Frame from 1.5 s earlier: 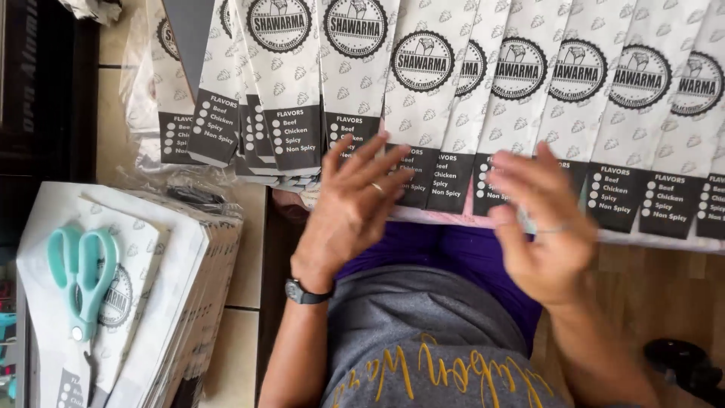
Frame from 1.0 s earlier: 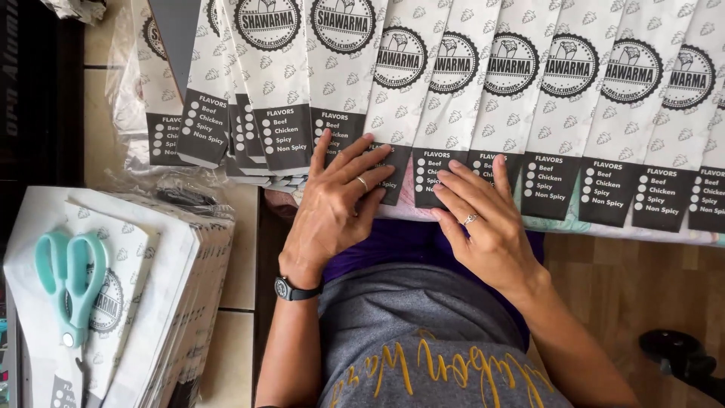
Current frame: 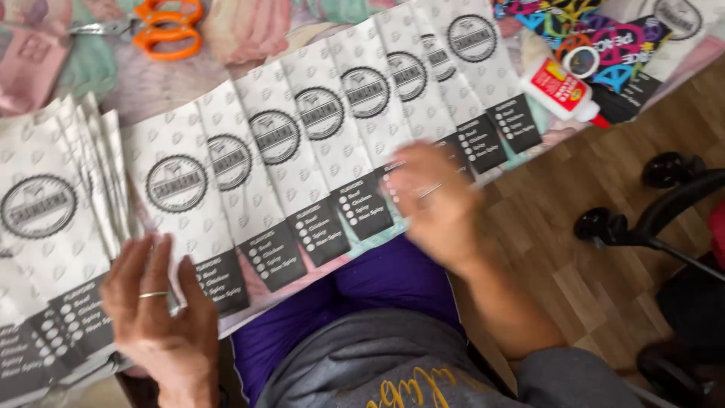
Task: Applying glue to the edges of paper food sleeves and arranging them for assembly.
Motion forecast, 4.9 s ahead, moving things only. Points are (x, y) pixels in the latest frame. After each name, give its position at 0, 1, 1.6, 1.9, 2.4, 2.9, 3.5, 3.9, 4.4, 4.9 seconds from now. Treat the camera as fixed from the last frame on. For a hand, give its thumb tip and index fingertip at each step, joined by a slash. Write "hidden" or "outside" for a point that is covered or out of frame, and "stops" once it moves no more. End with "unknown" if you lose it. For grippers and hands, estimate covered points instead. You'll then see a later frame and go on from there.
white glue bottle with red nozzle: (561, 90) (656, 89) (623, 96) (634, 96) (611, 103) (599, 107) (597, 109) (652, 107) (577, 115) (574, 119)
loose stack of shawarma paper sleeves: (54, 236) (69, 219) stops
left hand: (182, 249)/(167, 236) (515, 133)/(511, 107) (506, 146)/(509, 107) (515, 144)/(512, 107) (503, 117)/(513, 108) (481, 113)/(509, 104) (487, 112)/(510, 103) (495, 101)/(508, 98) (478, 161)/(470, 130) (481, 167)/(470, 128)
right hand: (396, 185)/(395, 184) (622, 107)/(649, 91) (576, 113)/(607, 103) (587, 111)/(621, 104) (568, 120)/(596, 110) (560, 124)/(594, 112) (557, 126)/(588, 113) (617, 121)/(659, 116) (539, 135)/(568, 123) (535, 136)/(564, 130)

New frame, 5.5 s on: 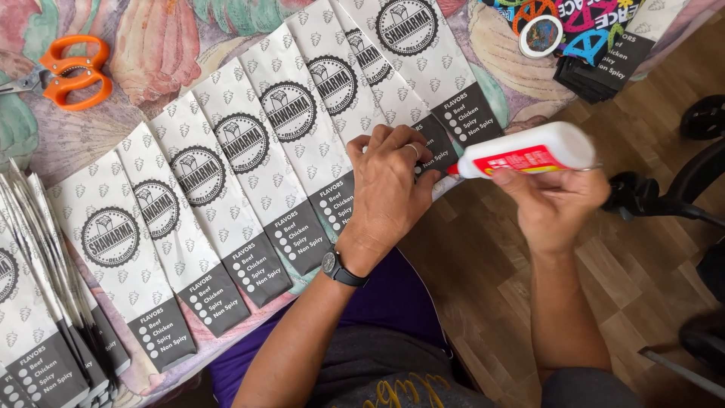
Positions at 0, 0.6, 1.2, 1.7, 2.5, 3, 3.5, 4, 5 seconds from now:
white glue bottle with red nozzle: (526, 153) (504, 162) (501, 168) (461, 188) (482, 178) (484, 178) (457, 189) (408, 210) (438, 199)
left hand: (432, 174)/(426, 163) (410, 161)/(425, 161) (394, 201)/(391, 194) (404, 226)/(391, 196) (373, 196)/(389, 196) (369, 193)/(389, 192) (352, 229)/(348, 222) (358, 253)/(344, 225) (318, 232)/(344, 219)
right hand: (499, 167)/(527, 156) (477, 176)/(509, 155) (478, 185)/(506, 163) (439, 209)/(473, 175) (459, 198)/(491, 171) (459, 192)/(486, 173) (436, 209)/(459, 180) (394, 237)/(412, 201) (415, 218)/(439, 188)

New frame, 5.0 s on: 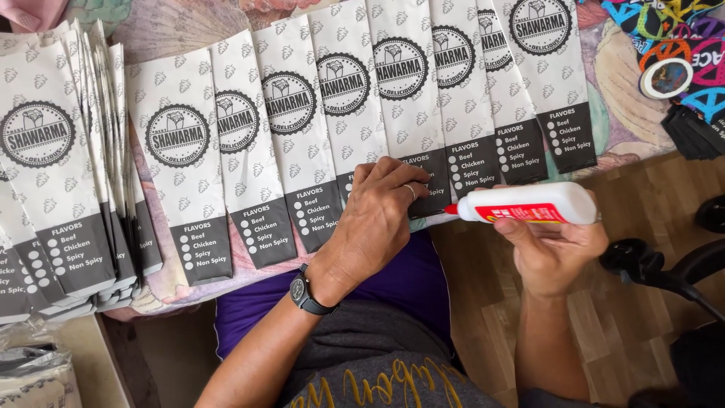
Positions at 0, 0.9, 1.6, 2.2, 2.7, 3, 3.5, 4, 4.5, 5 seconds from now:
white glue bottle with red nozzle: (527, 205) (474, 214) (449, 219) (459, 220) (473, 215) (430, 220) (441, 218) (349, 239) (359, 238) (371, 239)
left hand: (394, 200)/(424, 196) (371, 229)/(369, 214) (369, 247)/(365, 213) (362, 225)/(364, 216) (342, 221)/(366, 212) (346, 224)/(369, 212) (300, 230)/(305, 233) (310, 264)/(307, 235) stops
right hand: (497, 217)/(530, 195) (450, 233)/(504, 211) (419, 236)/(444, 209) (433, 238)/(470, 205) (446, 227)/(463, 211) (409, 236)/(430, 213) (422, 237)/(444, 205) (332, 262)/(364, 251) (348, 259)/(375, 240) (349, 259)/(373, 229)

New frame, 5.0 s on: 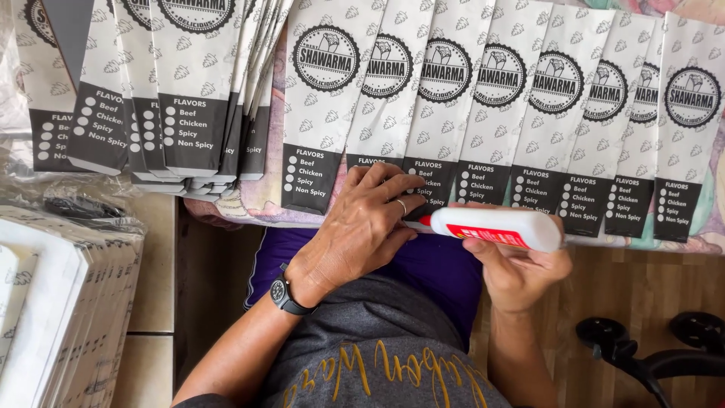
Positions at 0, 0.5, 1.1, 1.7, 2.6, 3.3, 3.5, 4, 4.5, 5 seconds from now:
white glue bottle with red nozzle: (495, 228) (535, 231) (504, 229) (511, 227) (413, 212) (438, 215) (472, 217) (445, 223) (452, 225) (454, 220)
left hand: (417, 231)/(424, 204) (422, 217)/(423, 202) (402, 203)/(423, 204) (411, 204)/(424, 201) (362, 227)/(361, 199) (366, 223)/(359, 200) (358, 216)/(358, 201) (354, 210)/(357, 204) (354, 214)/(356, 205) (338, 202)/(354, 204)
right hand: (466, 239)/(497, 219) (509, 241)/(538, 223) (473, 243)/(519, 220) (489, 239)/(536, 221) (390, 228)/(421, 201) (419, 230)/(474, 223) (454, 231)/(507, 217) (414, 234)/(454, 206) (426, 238)/(464, 212) (429, 232)/(469, 210)

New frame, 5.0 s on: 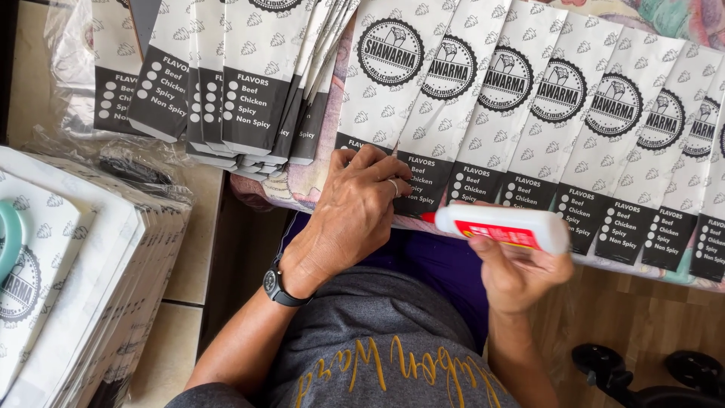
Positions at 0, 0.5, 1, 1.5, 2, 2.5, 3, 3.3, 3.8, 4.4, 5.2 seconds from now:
white glue bottle with red nozzle: (502, 228) (459, 206) (391, 189) (440, 199) (425, 199) (397, 194) outside outside outside stops
left hand: (387, 196)/(404, 200) (343, 193)/(354, 176) (329, 200)/(350, 185) (335, 195)/(349, 179) (329, 193)/(346, 183) (325, 176)/(352, 183) (371, 183)/(387, 174) (605, 236)/(635, 221) outside (721, 277)/(714, 268) (689, 255)/(694, 247)
right hand: (472, 236)/(516, 220) (432, 220)/(477, 197) (370, 207)/(397, 184) (419, 214)/(470, 194) (401, 213)/(441, 190) (379, 213)/(415, 183) (718, 265)/outside outside outside outside outside

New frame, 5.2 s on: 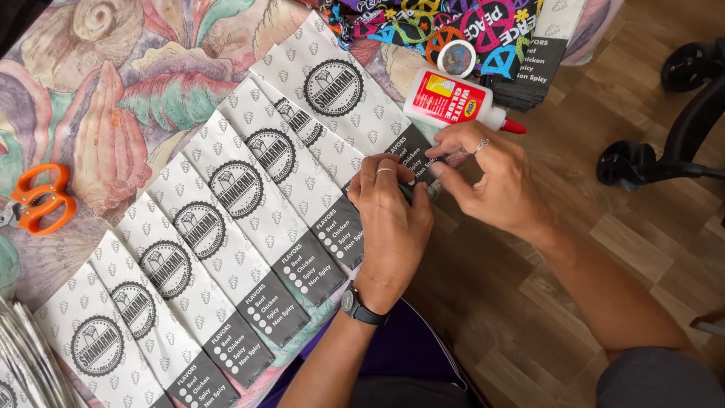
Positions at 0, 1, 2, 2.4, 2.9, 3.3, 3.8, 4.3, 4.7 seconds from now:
left hand: (422, 188)/(410, 189) (422, 185)/(412, 178) (420, 196)/(416, 173) (393, 228)/(387, 206) (395, 230)/(388, 221) (400, 234)/(391, 233) (396, 230)/(387, 232) (387, 228)/(384, 235) (386, 227)/(376, 227)
right hand: (427, 169)/(439, 153) (420, 165)/(440, 150) (428, 156)/(436, 152) (420, 177)/(403, 169) (413, 207)/(406, 203) (414, 204)/(409, 208) (414, 204)/(410, 206) (406, 204)/(407, 207) (392, 208)/(406, 199)

